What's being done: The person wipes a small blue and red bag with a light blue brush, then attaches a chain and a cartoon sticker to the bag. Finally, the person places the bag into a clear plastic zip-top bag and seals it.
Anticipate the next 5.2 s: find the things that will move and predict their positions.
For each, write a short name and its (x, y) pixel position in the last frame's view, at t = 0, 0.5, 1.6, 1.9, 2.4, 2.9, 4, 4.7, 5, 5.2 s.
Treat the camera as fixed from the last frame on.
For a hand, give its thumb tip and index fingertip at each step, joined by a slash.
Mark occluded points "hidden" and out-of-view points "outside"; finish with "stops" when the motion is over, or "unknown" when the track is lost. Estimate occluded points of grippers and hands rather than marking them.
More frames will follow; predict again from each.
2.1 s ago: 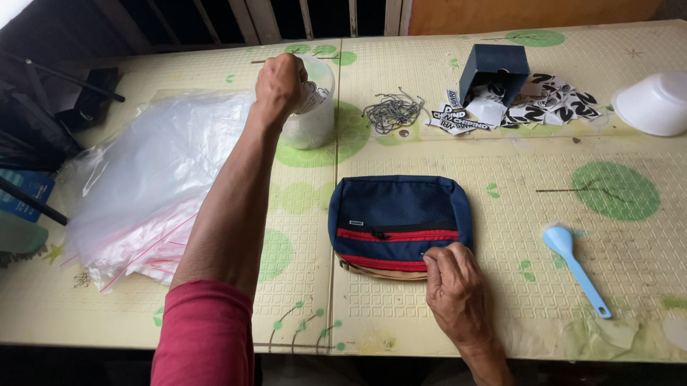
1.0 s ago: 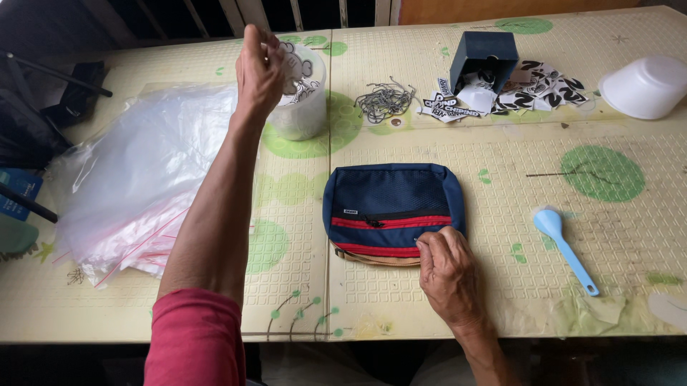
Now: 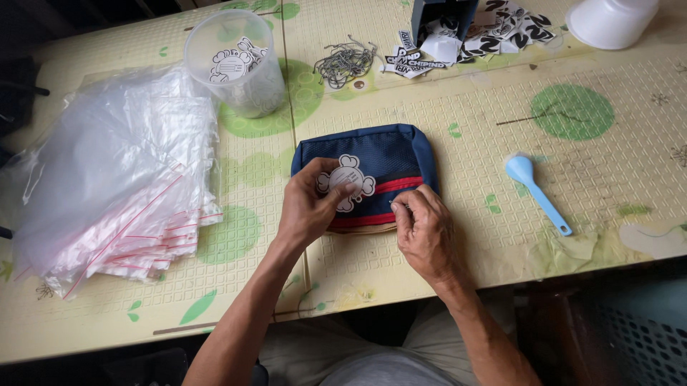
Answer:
cartoon skull and crossbones tag: (347, 183) (371, 194) (385, 213) (386, 209) (387, 213) (395, 219) stops
small metal tag chain: (393, 204) hidden hidden hidden hidden hidden (408, 209) (404, 205) stops
left hand: (354, 188)/(345, 168) (381, 201)/(364, 204) (382, 230)/(375, 219) (384, 199)/(381, 200) (391, 196)/(388, 177) (400, 206)/(400, 202) (401, 210)/(406, 203) (399, 207)/(399, 203) stops
right hand: (397, 202)/(396, 207) (397, 199)/(398, 204) (402, 198)/(400, 201) (401, 199)/(399, 203) (402, 200)/(399, 205) (407, 206)/(403, 205) (422, 200)/(413, 203) (407, 206)/(404, 199) (411, 203)/(418, 201) (406, 203)/(403, 203)

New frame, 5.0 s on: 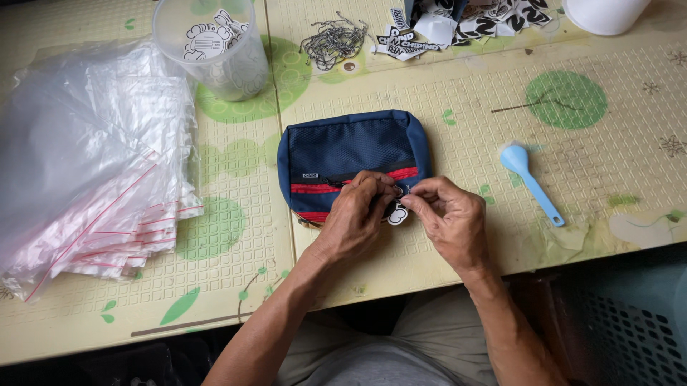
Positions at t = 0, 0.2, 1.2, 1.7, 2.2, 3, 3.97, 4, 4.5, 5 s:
cartoon skull and crossbones tag: (390, 207) (389, 208) (390, 208) (391, 207) (390, 207) (389, 210) (388, 201) (386, 191) (395, 185) (390, 183)
small metal tag chain: (404, 191) (399, 192) (394, 188) (397, 198) (400, 199) (397, 201) (409, 202) (406, 203) (414, 210) (405, 211)
left hand: (392, 199)/(394, 195) (393, 196)/(392, 194) (392, 201)/(387, 202) (391, 200)/(393, 203) (386, 200)/(393, 198) (392, 202)/(397, 197) (401, 219)/(399, 186) (401, 218)/(399, 185) (397, 213)/(408, 200) (396, 209)/(403, 202)
right hand: (406, 195)/(413, 193) (402, 195)/(398, 195) (402, 194)/(402, 188) (407, 198)/(398, 197) (407, 200)/(406, 195) (402, 199)/(403, 194) (415, 201)/(415, 187) (416, 203)/(415, 191) (427, 214)/(423, 213) (415, 211)/(409, 213)

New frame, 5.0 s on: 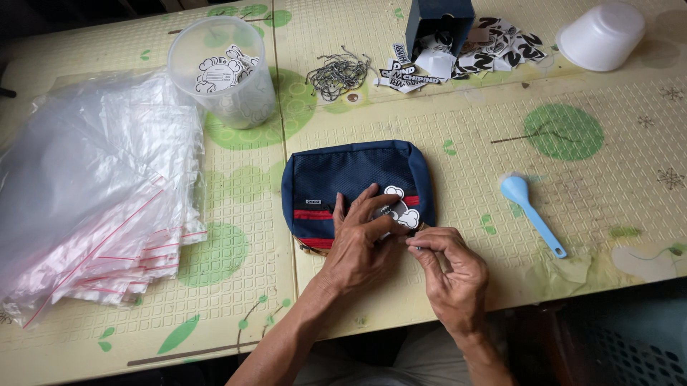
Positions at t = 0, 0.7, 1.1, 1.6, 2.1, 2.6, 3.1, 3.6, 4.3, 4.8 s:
cartoon skull and crossbones tag: (393, 212) (394, 213) (380, 220) stops
small metal tag chain: (408, 243) (397, 234) (390, 229) stops
CHIPIND logo sticker: (423, 79) (423, 79) (423, 79) (417, 80) (438, 57) (421, 62) (354, 180) (331, 194) stops
left hand: (398, 239)/(405, 232) (406, 237)/(397, 214) (374, 215)/(372, 190) (372, 214)/(373, 192) (380, 213)/(373, 191) (372, 208)/(365, 189) (339, 189)/(336, 187) (317, 193)/(313, 190) (315, 190)/(313, 189) (297, 199)/(285, 183)
right hand: (417, 244)/(412, 246) (426, 136)/(422, 136) (434, 88)/(430, 73) (432, 87)/(432, 72) (434, 69)/(439, 69) (407, 76)/(412, 83) (366, 185)/(363, 173) (351, 185)/(342, 181) (344, 192)/(338, 186) (343, 193)/(339, 182)

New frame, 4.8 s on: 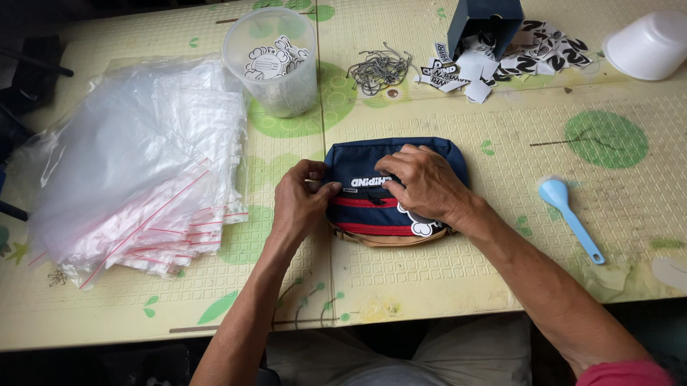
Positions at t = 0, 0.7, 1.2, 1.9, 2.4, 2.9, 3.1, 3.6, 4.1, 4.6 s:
navy and red pouch: (397, 192) (399, 195) (436, 199) (437, 203) (456, 216) stops
CHIPIND logo sticker: (371, 182) (427, 205) stops
clear zip-top bag: hidden hidden hidden (139, 168) (268, 205) (298, 204) (301, 204) (306, 204) stops
left hand: (337, 187)/(325, 171) (338, 189)/(329, 173) (190, 190)/(169, 172) (176, 182)/(176, 171) (309, 175)/(329, 171) (346, 187)/(350, 169) (345, 183)/(359, 182) (373, 239)/(365, 167) (364, 220)/(364, 167) (371, 220)/(363, 166)
right hand: (383, 184)/(380, 173) (461, 191)/(466, 170) (501, 203)/(508, 181) (504, 209)/(510, 182) (527, 217)/(528, 191) (525, 216)/(529, 190) (531, 216)/(538, 187) (422, 276)/(424, 252) (363, 261)/(357, 223) (347, 293)/(339, 250)

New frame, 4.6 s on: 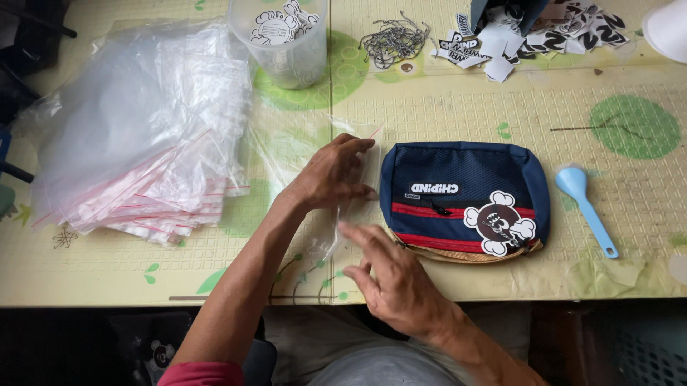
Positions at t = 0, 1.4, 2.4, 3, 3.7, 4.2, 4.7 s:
navy and red pouch: (464, 200) (444, 202) (421, 203) (378, 195) (296, 173) (297, 176) (427, 188)
cartoon skull and crossbones tag: (499, 223) (479, 226) (442, 229) (395, 221) (345, 209) (309, 200) (444, 212)
CHIPIND logo sticker: (435, 189) (416, 192) (393, 187) (335, 173) (273, 159) (274, 161) (397, 172)
clear zip-top bag: (311, 184) (316, 187) (314, 179) (313, 180) (296, 175) (292, 180) (408, 188)
left hand: (376, 200)/(371, 143) (368, 186)/(384, 153) (356, 184)/(376, 148) (375, 183)/(383, 152) (364, 147)/(358, 114) (231, 161)/(204, 144) (270, 178)/(251, 163)
right hand: (347, 272)/(340, 228) (410, 238)/(395, 226) (448, 215)/(466, 190) (449, 209)/(461, 192) (350, 186)/(367, 173) (355, 180)/(363, 188) (508, 196)/(514, 198)

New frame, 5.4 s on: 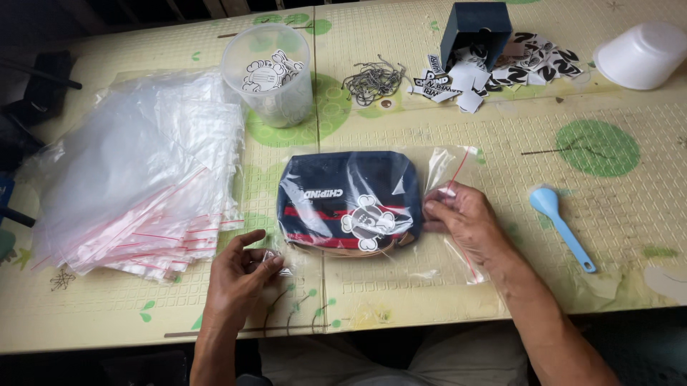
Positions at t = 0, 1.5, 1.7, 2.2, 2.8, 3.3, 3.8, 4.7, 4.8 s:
cartoon skull and crossbones tag: (368, 223) (360, 217) (365, 218) (374, 218) (405, 212) stops
clear zip-top bag: (370, 211) (378, 213) (376, 214) (378, 209) (384, 211) (386, 213) (386, 213) (383, 217) (384, 218)
left hand: (279, 257)/(266, 232) (295, 171)/(282, 167) (290, 193)/(278, 186) (297, 160)/(289, 168) (439, 152)/(442, 138) (442, 139)/(449, 128) (461, 135)/(453, 123) (462, 143)/(456, 128) (462, 144)/(457, 129)
right hand: (425, 207)/(425, 201) (283, 279)/(294, 260) (319, 262)/(324, 259) (340, 281)/(331, 283) (468, 132)/(468, 127) (465, 133)/(467, 126) (463, 141)/(472, 136) (467, 152)/(476, 148) (464, 159)/(474, 155)

